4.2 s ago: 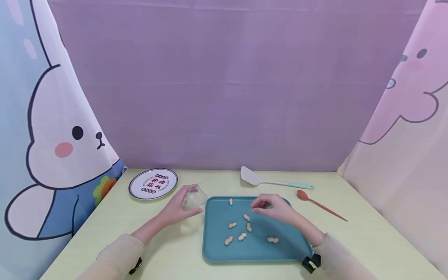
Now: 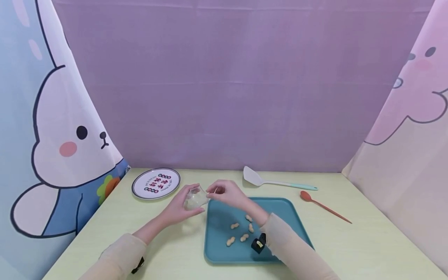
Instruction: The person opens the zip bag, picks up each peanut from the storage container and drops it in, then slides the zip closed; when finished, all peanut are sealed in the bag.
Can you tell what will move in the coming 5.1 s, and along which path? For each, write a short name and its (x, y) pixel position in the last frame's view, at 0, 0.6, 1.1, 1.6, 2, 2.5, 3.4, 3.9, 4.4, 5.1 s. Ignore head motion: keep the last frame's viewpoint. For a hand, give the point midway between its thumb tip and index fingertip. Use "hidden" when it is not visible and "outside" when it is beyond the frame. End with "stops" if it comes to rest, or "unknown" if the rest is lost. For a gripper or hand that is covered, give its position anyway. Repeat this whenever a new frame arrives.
peanut in shell: (233, 203) (233, 203) (233, 202) (234, 204) (235, 207) (239, 202) (219, 192) (201, 195) hidden hidden
right hand: (205, 194) (226, 192) (232, 199) (234, 205) (234, 208) (238, 202) (218, 193) (200, 196) (200, 196) (227, 200)

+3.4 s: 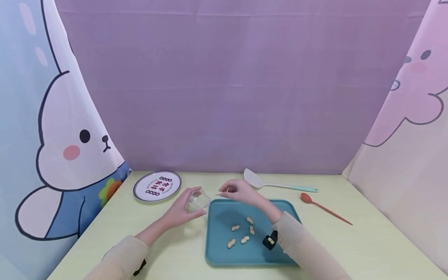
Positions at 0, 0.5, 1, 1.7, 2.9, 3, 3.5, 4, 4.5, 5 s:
peanut in shell: (220, 194) (202, 197) hidden hidden hidden hidden hidden hidden hidden hidden
peanut in shell: (250, 220) (250, 220) (250, 220) (250, 220) (251, 223) (252, 225) (254, 228) (259, 219) (242, 203) (215, 197)
right hand: (218, 194) (201, 198) (201, 198) (227, 201) (250, 223) (250, 226) (255, 229) (258, 222) (241, 205) (215, 199)

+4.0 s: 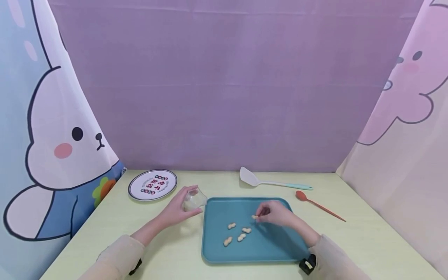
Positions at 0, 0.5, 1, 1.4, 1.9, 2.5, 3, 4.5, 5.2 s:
peanut in shell: (255, 217) (239, 201) (212, 195) (199, 197) hidden hidden hidden hidden hidden
peanut in shell: (246, 230) (246, 230) (246, 230) (246, 230) (246, 230) (246, 230) (246, 230) (248, 226) (231, 202)
right hand: (255, 220) (238, 203) (212, 197) (199, 199) (199, 197) (216, 201) (238, 216) (247, 229) (229, 204)

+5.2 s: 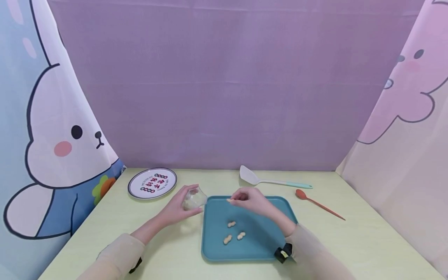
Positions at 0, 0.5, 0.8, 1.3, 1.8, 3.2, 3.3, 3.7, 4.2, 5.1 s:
peanut in shell: (231, 201) (209, 192) (201, 193) hidden hidden hidden hidden hidden hidden hidden
peanut in shell: (241, 235) (241, 235) (241, 235) (241, 235) (241, 235) (241, 236) (241, 236) (242, 232) (238, 217) (209, 197)
right hand: (229, 203) (209, 194) (201, 195) (202, 195) (215, 201) (240, 236) (241, 237) (242, 234) (237, 219) (209, 198)

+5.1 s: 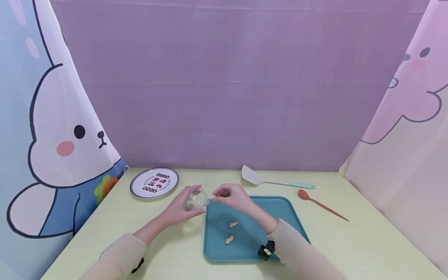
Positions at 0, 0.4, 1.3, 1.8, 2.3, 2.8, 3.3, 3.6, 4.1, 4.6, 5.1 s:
peanut in shell: (211, 197) (201, 196) hidden hidden hidden hidden hidden hidden hidden hidden hidden
peanut in shell: (234, 224) (234, 224) (234, 224) (234, 224) (234, 224) (233, 225) (233, 223) (235, 217) (226, 200) (205, 194) (199, 197)
right hand: (211, 198) (202, 197) (211, 198) (227, 206) (232, 217) (233, 224) (233, 224) (234, 219) (225, 203) (206, 195) (201, 198)

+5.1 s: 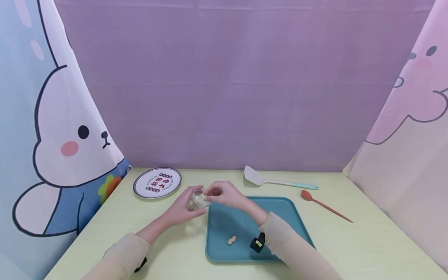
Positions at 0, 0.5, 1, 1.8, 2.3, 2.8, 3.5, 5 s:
peanut in shell: (232, 240) (232, 240) (232, 240) (232, 240) (231, 241) (231, 239) (234, 233) (203, 196)
right hand: (203, 198) (206, 197) (220, 207) (229, 233) (230, 240) (232, 241) (234, 236) (204, 196)

